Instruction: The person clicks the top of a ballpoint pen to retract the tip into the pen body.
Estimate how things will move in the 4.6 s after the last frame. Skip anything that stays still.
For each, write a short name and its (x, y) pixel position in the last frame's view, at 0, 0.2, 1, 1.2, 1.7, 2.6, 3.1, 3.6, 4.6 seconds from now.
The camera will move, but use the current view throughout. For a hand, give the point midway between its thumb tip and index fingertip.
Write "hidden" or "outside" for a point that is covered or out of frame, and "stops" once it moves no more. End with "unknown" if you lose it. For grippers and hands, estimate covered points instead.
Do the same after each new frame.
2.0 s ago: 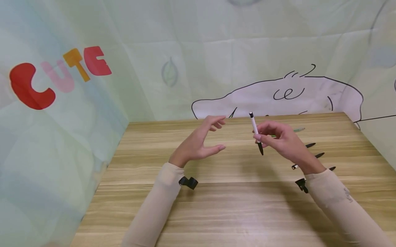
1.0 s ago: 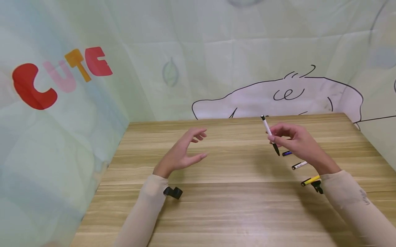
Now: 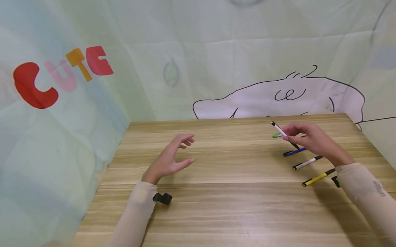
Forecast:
white ballpoint pen with black grip: (285, 135) (287, 137) (294, 138) (294, 139) (293, 142) stops
right hand: (273, 136) (275, 137) (284, 140) (285, 141) (285, 143) (284, 141) (287, 145) (290, 150) (288, 149)

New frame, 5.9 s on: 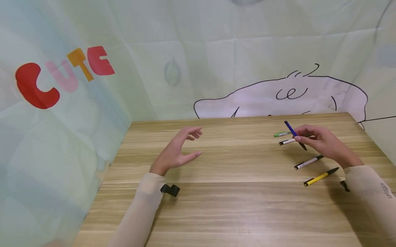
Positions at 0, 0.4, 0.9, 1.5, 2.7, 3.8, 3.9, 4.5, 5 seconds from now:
blue ballpoint pen: (295, 136) (292, 130) (288, 126) (277, 124) (256, 126) (247, 129) stops
left hand: (195, 140) (199, 137) (205, 133) (216, 129) (238, 122) (240, 127) stops
right hand: (285, 136) (282, 131) (277, 128) (267, 127) (247, 128) (237, 130) stops

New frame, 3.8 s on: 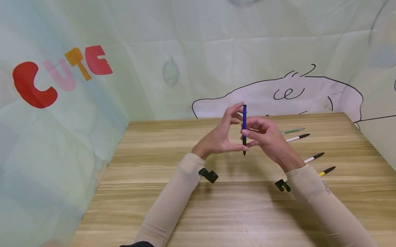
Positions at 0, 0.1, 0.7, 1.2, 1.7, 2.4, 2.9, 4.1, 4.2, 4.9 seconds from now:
blue ballpoint pen: (244, 129) (244, 130) (241, 131) (242, 131) (243, 131) (242, 130) (243, 132) (265, 134) (266, 135) (282, 135)
left hand: (238, 127) (237, 127) (236, 127) (236, 127) (236, 127) (236, 126) (229, 125) (195, 138) (194, 139) (183, 141)
right hand: (235, 130) (234, 130) (231, 130) (232, 131) (233, 131) (232, 131) (233, 132) (253, 134) (255, 134) (270, 135)

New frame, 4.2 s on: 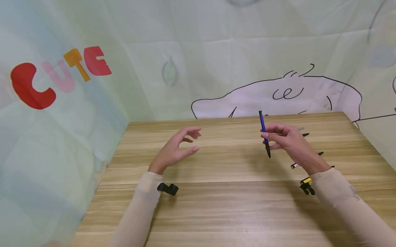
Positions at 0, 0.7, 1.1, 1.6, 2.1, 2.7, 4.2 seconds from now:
blue ballpoint pen: (265, 134) (281, 135) (284, 137) (289, 138) (294, 144) (297, 147) (293, 149)
left hand: (193, 139) (183, 142) (178, 143) (175, 143) (174, 145) stops
right hand: (254, 134) (269, 135) (274, 136) (279, 139) (284, 145) (289, 148) (290, 147)

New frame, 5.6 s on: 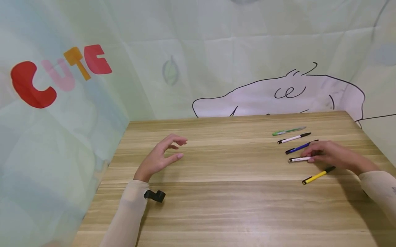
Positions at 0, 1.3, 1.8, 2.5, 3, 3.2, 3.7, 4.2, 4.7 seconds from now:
white ballpoint pen with black grip: (306, 158) (295, 146) (285, 140) (271, 135) (264, 132) (262, 132) (254, 130) (247, 130) (244, 130)
left hand: (178, 148) (190, 141) (200, 139) (213, 135) (223, 133) (227, 131) (234, 128) (238, 127) (239, 126)
right hand: (295, 159) (284, 146) (273, 141) (260, 136) (254, 132) (251, 132) (244, 131) (237, 131) (235, 130)

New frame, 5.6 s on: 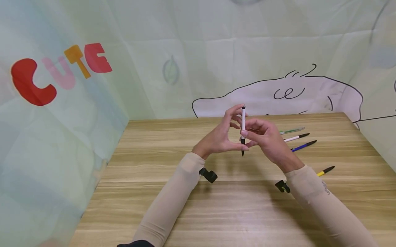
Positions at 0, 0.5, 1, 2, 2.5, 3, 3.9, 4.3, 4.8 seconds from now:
white ballpoint pen with black grip: (243, 131) (243, 131) (247, 135) (274, 139) (287, 142) (295, 148) (306, 158) (307, 159) (306, 162)
left hand: (238, 127) (238, 128) (228, 133) (194, 143) (183, 145) (179, 146) (174, 148) unknown
right hand: (233, 132) (234, 133) (238, 137) (264, 140) (276, 143) (283, 147) (294, 158) (296, 161) (296, 162)

